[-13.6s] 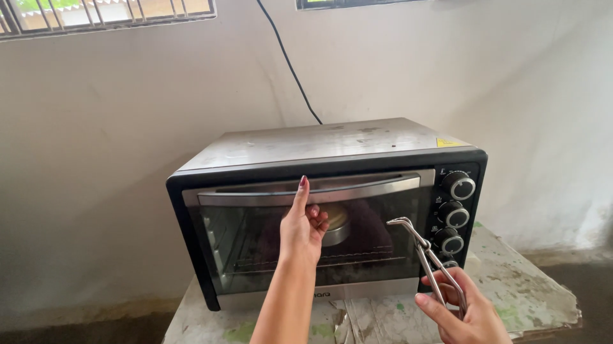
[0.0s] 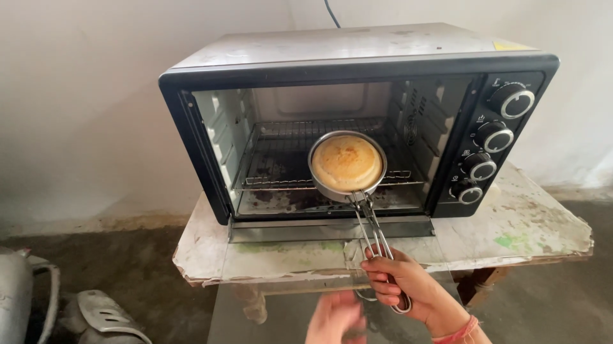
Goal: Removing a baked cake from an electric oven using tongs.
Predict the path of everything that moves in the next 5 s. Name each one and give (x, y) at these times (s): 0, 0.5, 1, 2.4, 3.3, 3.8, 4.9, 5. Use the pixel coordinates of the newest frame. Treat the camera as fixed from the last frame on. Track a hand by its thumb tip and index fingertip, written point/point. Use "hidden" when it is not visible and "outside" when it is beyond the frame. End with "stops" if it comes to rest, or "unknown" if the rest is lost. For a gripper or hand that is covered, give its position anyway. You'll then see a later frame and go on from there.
metal tongs: (377, 247) (374, 254) (352, 257) (346, 259) stops
round metal pan with baked cake: (347, 166) (350, 166) (346, 177) stops
right hand: (367, 263)/(371, 259) (367, 260)/(362, 265) (357, 295)/(346, 278) (357, 211)/(363, 171) (344, 200)/(348, 167) (343, 189)/(339, 161) (354, 185)/(354, 154) (352, 186)/(351, 157)

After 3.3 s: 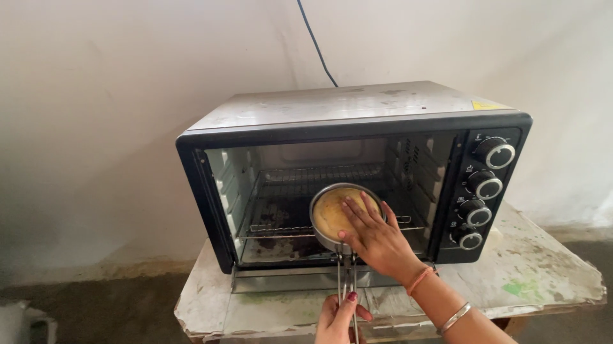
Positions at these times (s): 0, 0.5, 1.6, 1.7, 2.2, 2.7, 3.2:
right hand: (343, 235)/(345, 203) (341, 225)/(337, 198) (351, 220)/(351, 191) (350, 222)/(348, 195) (351, 229)/(350, 199) (356, 223)/(353, 197) (364, 295)/(361, 298)

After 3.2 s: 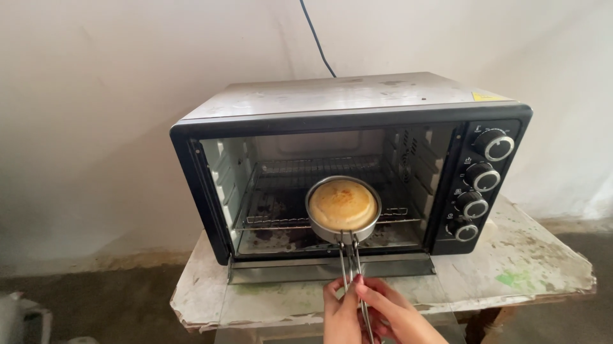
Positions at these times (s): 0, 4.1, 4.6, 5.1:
glass oven door with handle: (330, 310) (330, 310) (329, 298) (326, 279)

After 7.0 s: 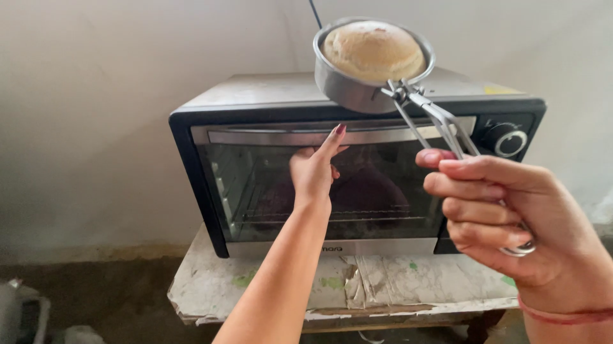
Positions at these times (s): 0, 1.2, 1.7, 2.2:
metal tongs: (450, 141) hidden hidden (375, 202)
round metal pan with baked cake: (373, 63) hidden hidden (320, 141)
glass oven door with handle: (331, 183) outside stops

